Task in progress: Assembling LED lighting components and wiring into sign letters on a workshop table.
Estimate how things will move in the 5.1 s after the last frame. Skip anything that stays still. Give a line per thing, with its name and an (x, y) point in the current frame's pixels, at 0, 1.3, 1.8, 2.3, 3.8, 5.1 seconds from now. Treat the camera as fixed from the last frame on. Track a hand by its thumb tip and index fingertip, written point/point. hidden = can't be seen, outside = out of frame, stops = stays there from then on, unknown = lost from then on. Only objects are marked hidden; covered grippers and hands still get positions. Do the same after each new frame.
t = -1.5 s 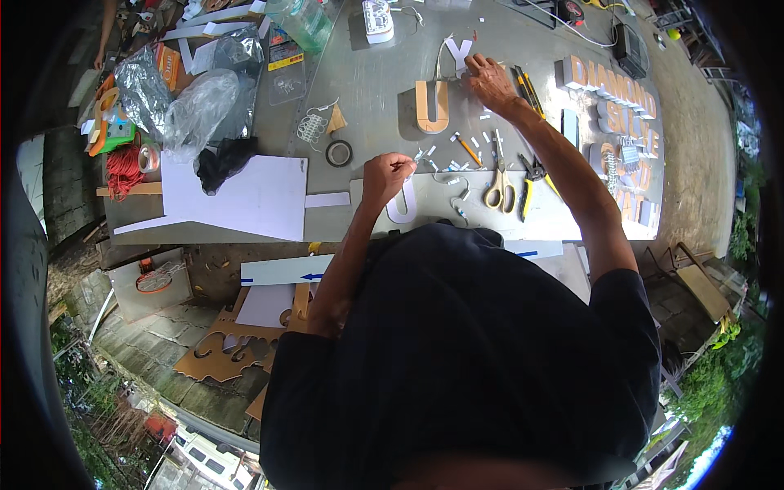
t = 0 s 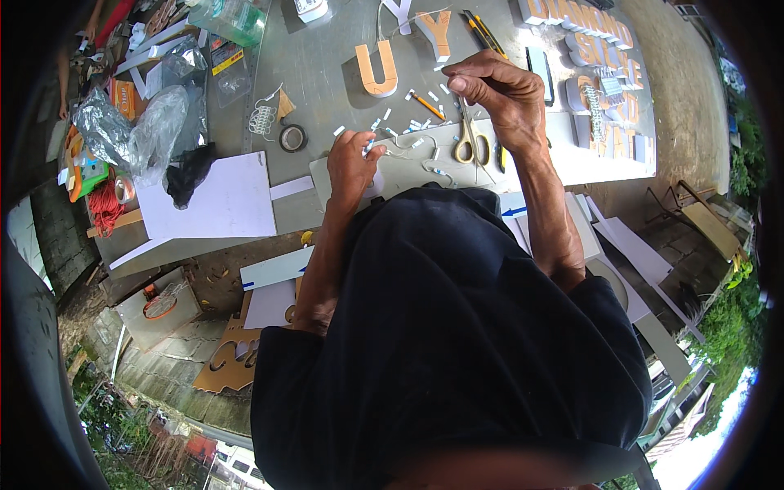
thin white electrical wire: (472, 137) (395, 147) (397, 154) (389, 177) (472, 193) (424, 132)
left hand: (379, 146)/(370, 135) (406, 127)/(407, 126) (391, 126)/(398, 129) (413, 154)/(414, 160) (401, 159)/(404, 153) (419, 143)/(416, 131)
right hand: (452, 86)/(449, 76) (418, 139)/(424, 135) (424, 162)/(427, 158) (428, 148)/(413, 133) (492, 198)/(496, 194) (452, 145)/(436, 139)

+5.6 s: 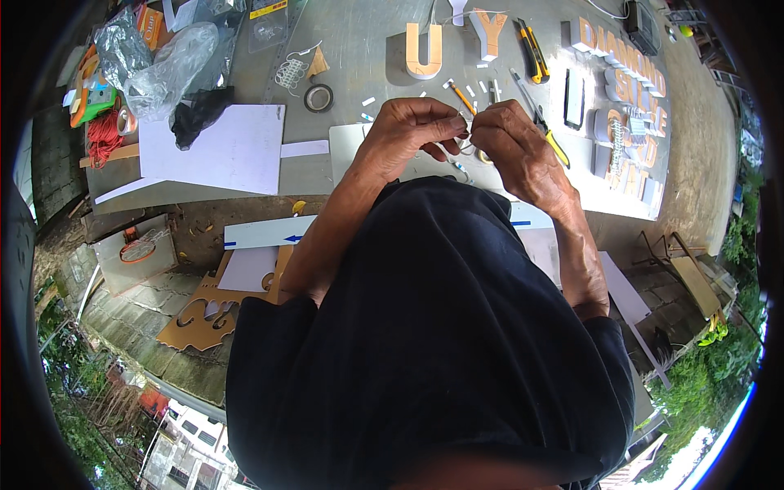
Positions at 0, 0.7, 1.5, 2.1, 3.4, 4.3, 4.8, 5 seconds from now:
thin white electrical wire: (468, 132) (461, 137) (474, 122) (473, 131) (469, 137) (466, 145) (464, 144) (454, 150)
left hand: (458, 119)/(461, 121) (457, 134)/(461, 132) (463, 121)/(463, 119) (471, 130)/(469, 134) (463, 141)/(463, 140) (461, 149)/(462, 149) (465, 150)/(461, 146) (466, 147)/(464, 142)
right hand: (487, 148)/(478, 137) (480, 151)/(471, 134) (491, 145)/(490, 135) (488, 141)/(484, 128) (480, 146)/(479, 132) (480, 151)/(479, 138) (480, 151)/(480, 143) (478, 149)/(475, 156)

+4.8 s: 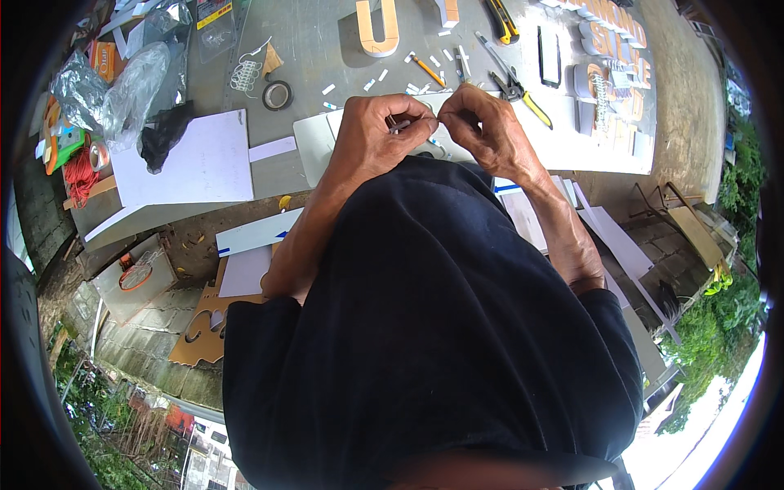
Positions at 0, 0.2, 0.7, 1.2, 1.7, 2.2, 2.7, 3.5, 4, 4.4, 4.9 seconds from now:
right hand: (450, 124)/(449, 115) (449, 122)/(447, 129) (445, 137)/(440, 122) (449, 117)/(445, 127) (451, 136)/(442, 119) (439, 127)/(439, 138) (450, 137)/(445, 121) (456, 135)/(446, 123) (454, 111)/(451, 126) (446, 127)/(439, 115) (447, 124)/(444, 130)

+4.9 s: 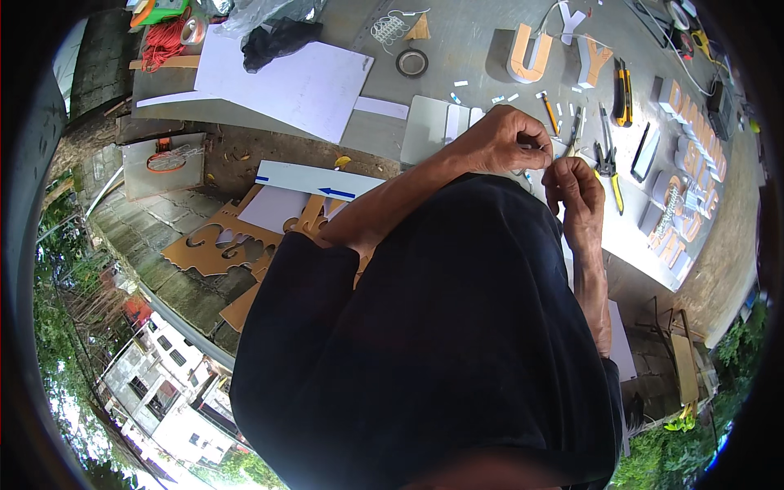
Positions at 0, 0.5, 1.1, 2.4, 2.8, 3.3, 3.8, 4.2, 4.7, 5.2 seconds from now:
right hand: (556, 168)/(549, 172) (544, 172)/(554, 158) (542, 170)/(555, 158) (552, 171)/(555, 162) (549, 167)/(552, 157) (549, 167)/(553, 157) (551, 164)/(544, 155) (547, 167)/(544, 157) (549, 162)/(545, 157) (551, 164)/(550, 156)

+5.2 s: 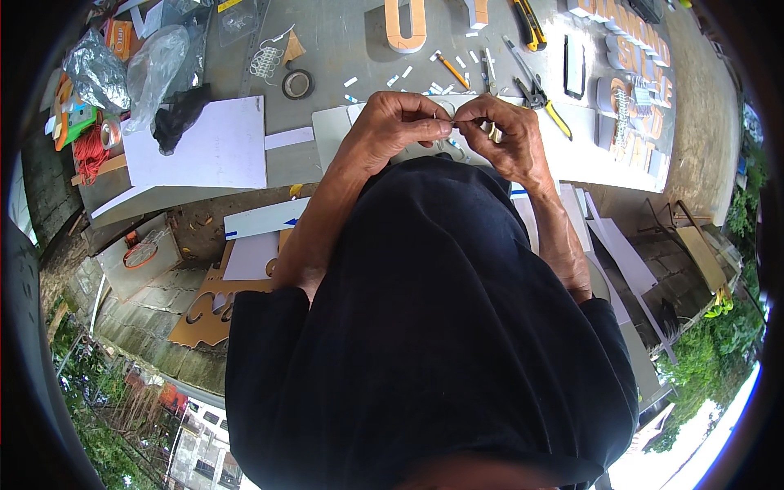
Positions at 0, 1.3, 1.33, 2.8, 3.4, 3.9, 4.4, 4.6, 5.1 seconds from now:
thin white electrical wire: (448, 124) (425, 115) (425, 115) (448, 99) (450, 119) (444, 117) (454, 118) (459, 109) (443, 137)
left hand: (447, 128)/(448, 124) (428, 92)/(441, 95) (428, 93)/(442, 96) (439, 110)/(444, 86) (448, 111)/(439, 75) (449, 105)/(460, 91) (450, 108)/(454, 104) (449, 94)/(456, 93) (457, 105)/(458, 101)
right hand: (465, 126)/(461, 118) (458, 137)/(449, 114) (459, 137)/(448, 116) (463, 115)/(460, 101) (462, 112)/(463, 103) (471, 106)/(470, 103) (473, 104)/(467, 103) (483, 102)/(481, 92) (479, 111)/(484, 90)

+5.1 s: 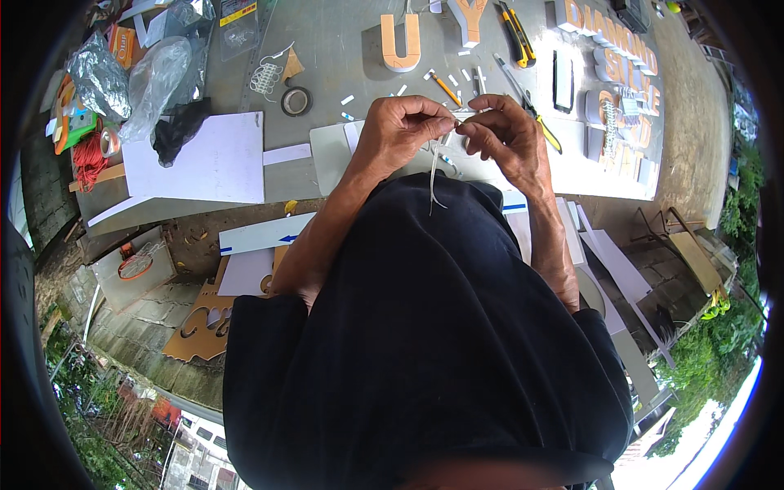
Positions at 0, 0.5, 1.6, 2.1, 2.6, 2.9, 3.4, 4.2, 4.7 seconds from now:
thin white electrical wire: (436, 153) (433, 151) (423, 157) (420, 179) (422, 177) (421, 177) (420, 179) (427, 166) (425, 169)
left hand: (449, 122)/(450, 118) (444, 123)/(445, 119) (450, 134)/(449, 126) (450, 138)/(450, 135) (446, 151)/(450, 146) (446, 161)/(450, 154) (447, 166)/(448, 158) (449, 145)/(447, 141) (448, 153)/(448, 150)
right hand: (470, 128)/(475, 107) (471, 136)/(472, 120) (472, 144)/(470, 132) (472, 145)/(470, 135) (473, 157)/(470, 149) (470, 161)/(464, 156) (461, 162)/(461, 164) (457, 154)/(463, 144) (469, 160)/(460, 145)

